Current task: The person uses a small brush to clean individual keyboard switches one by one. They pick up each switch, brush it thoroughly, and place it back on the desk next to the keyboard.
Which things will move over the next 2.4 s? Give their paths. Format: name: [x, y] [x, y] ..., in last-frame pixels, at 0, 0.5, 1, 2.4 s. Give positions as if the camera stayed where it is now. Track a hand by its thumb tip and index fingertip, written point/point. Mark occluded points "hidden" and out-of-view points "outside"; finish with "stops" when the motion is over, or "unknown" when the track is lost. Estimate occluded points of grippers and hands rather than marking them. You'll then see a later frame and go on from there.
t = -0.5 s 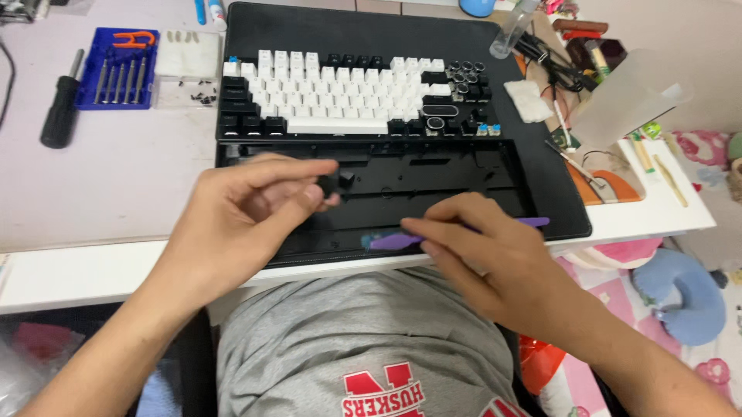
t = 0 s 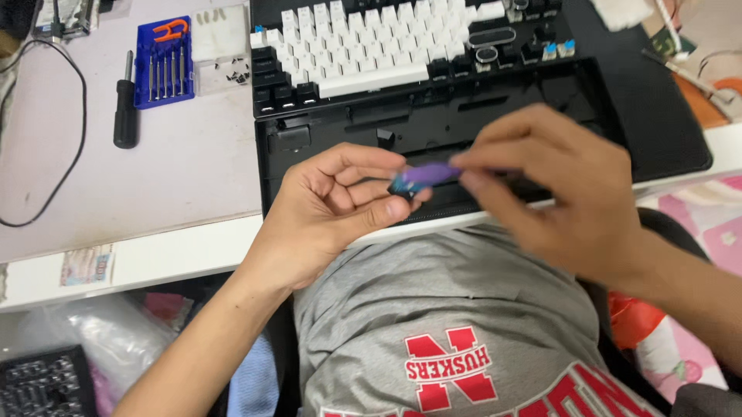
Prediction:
purple toothbrush: [438, 174] [450, 158] [434, 167] [452, 157]
black keycap: [401, 191] [398, 181] [407, 190] [413, 173]
left hand: [402, 210]/[401, 165] [411, 204]/[392, 162] [418, 216]/[399, 152] [399, 190]/[408, 154]
right hand: [465, 170]/[457, 159] [478, 151]/[469, 148] [465, 156]/[456, 156] [482, 148]/[481, 147]

